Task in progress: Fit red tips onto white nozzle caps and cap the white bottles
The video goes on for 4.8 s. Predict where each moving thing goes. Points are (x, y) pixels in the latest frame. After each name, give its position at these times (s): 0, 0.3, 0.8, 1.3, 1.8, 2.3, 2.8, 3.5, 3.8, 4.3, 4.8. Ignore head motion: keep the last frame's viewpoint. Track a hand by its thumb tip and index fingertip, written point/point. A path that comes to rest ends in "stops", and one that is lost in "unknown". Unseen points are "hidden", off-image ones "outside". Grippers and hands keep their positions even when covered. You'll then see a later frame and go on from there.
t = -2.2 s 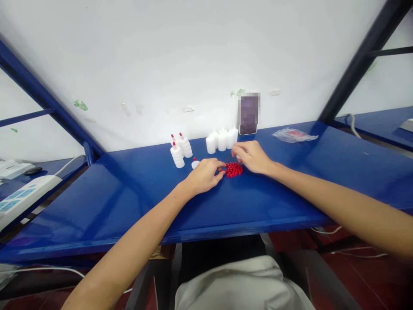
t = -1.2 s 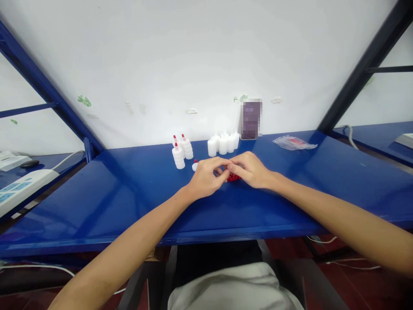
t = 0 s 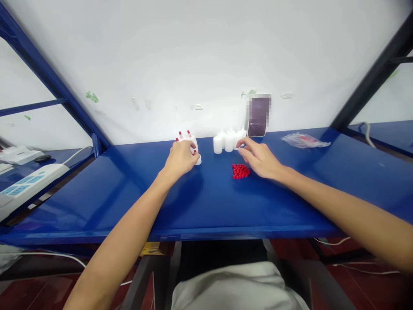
white nozzle cap: (241, 147) (248, 164) (248, 167) (249, 165) (248, 163) (220, 146) (196, 130) (195, 151) stops
small red tip: hidden (232, 166) (201, 203) hidden hidden hidden (192, 131) (194, 143) (195, 147) stops
left hand: (195, 153)/(196, 151) (229, 167)/(233, 168) (206, 201)/(204, 200) (217, 164)/(219, 167) (239, 167)/(245, 168) (241, 168)/(247, 165) (193, 131)/(190, 131) (199, 143)/(192, 156) (229, 167)/(234, 161) (231, 169)/(237, 167) (229, 163)/(232, 163)
right hand: (239, 150)/(236, 150) (245, 169)/(240, 164) (244, 176)/(244, 170) (243, 173)/(243, 171) (239, 169)/(237, 160) (239, 167)/(234, 157) (247, 152)/(241, 148) (246, 158)/(238, 150) (246, 153)/(239, 152) (246, 151)/(244, 150) (240, 152)/(237, 154)

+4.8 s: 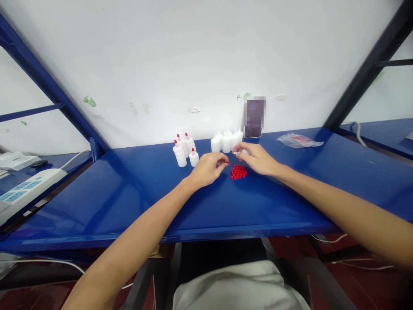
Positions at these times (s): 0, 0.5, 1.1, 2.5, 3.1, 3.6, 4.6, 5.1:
white nozzle cap: (242, 153) (239, 158) (246, 161) (192, 149) (198, 198) stops
small red tip: (227, 163) (230, 156) hidden (191, 145) (193, 165) (195, 190) (195, 190) hidden
white nozzle cap: hidden hidden hidden hidden (238, 155) (234, 155) (208, 165) (199, 196)
small red tip: hidden hidden hidden hidden (217, 149) (229, 154) (206, 155) (196, 189)
left hand: (227, 164)/(229, 164) (229, 158)/(229, 157) (231, 165)/(236, 164) (189, 144)/(193, 144) (218, 150)/(219, 151) (228, 157)/(230, 156) (211, 160)/(210, 157) (202, 192)/(198, 192)
right hand: (237, 153)/(234, 155) (235, 157)/(234, 163) (230, 163)/(240, 169) (240, 150)/(240, 154) (232, 158)/(228, 153) (228, 158)/(225, 159) (234, 151)/(228, 152) (247, 142)/(246, 150)

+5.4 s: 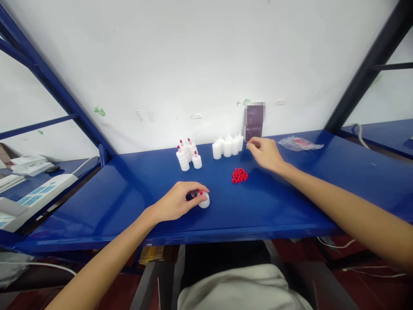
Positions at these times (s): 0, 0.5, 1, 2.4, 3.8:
white nozzle cap: (205, 204) (194, 151) (195, 156) hidden hidden
white nozzle cap: (204, 198) (194, 147) (195, 151) (191, 151) (191, 151)
small red tip: (201, 193) (191, 139) (193, 144) (189, 145) (189, 145)
left hand: (208, 196)/(210, 195) (197, 143)/(197, 144) (199, 147)/(195, 149) (235, 183)/(241, 179) (232, 184)/(233, 182)
right hand: (249, 146)/(248, 151) (244, 140)/(242, 130) (241, 139)/(240, 136) (241, 159)/(238, 158) (239, 160)/(235, 157)

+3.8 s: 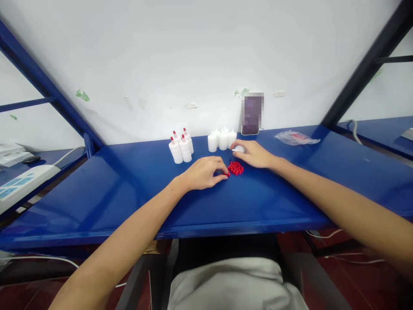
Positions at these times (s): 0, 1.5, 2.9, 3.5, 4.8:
white nozzle cap: (239, 149) (236, 159) (186, 172) hidden (182, 169)
small red tip: (228, 175) hidden (184, 165) hidden (180, 162)
left hand: (227, 178)/(228, 176) (227, 163)/(231, 161) (182, 171)/(185, 171) (218, 151)/(218, 152) (230, 163)/(236, 161)
right hand: (235, 154)/(231, 151) (222, 160)/(230, 167) (232, 150)/(232, 154) (227, 156)/(226, 159) (225, 160)/(236, 169)

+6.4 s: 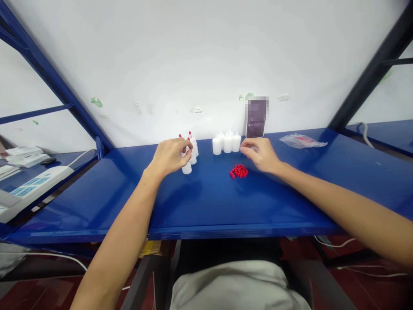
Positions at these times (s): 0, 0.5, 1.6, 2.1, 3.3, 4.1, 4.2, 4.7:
white nozzle cap: hidden hidden (243, 157) (240, 159) (194, 146) (184, 163) stops
small red tip: hidden (233, 177) (233, 178) hidden (189, 140) (182, 157) stops
stack of white nozzle caps: hidden hidden hidden hidden (250, 127) (237, 140) (237, 141) (247, 146)
left hand: (189, 151)/(191, 150) (229, 179)/(236, 174) (233, 178)/(236, 179) (232, 165)/(238, 162) (192, 145)/(192, 144) (180, 159)/(185, 161) (180, 159)/(185, 159) (222, 147)/(222, 146)
right hand: (240, 149)/(242, 154) (241, 146)/(237, 153) (235, 150)/(235, 160) (228, 164)/(228, 157) (245, 117)/(247, 111) (238, 129)/(237, 119) (237, 131)/(236, 121) (245, 137)/(242, 138)

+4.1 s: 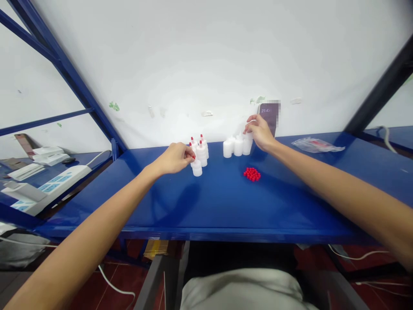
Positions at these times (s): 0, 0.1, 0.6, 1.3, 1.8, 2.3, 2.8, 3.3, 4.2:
stack of white nozzle caps: (248, 143) (247, 144) (259, 149) (254, 154) (257, 160) (263, 157) (258, 156) (253, 157) (252, 156)
white nozzle cap: hidden hidden hidden (251, 154) (254, 157) (232, 141) (195, 160) stops
small red tip: hidden hidden (235, 148) (246, 153) (237, 145) (227, 137) (195, 152) stops
left hand: (191, 160)/(196, 163) (192, 161)/(196, 161) (235, 150)/(235, 149) (246, 156)/(247, 154) (249, 156)/(253, 150) (228, 139)/(229, 136) (195, 153)/(199, 154) (207, 145)/(208, 144) (243, 159)/(246, 156)
right hand: (248, 132)/(248, 122) (248, 134)/(247, 124) (256, 140)/(253, 141) (248, 158)/(249, 160) (245, 152)/(259, 164) (253, 140)/(255, 154) (249, 144)/(252, 158) (245, 148)/(245, 157) (237, 158)/(246, 167)

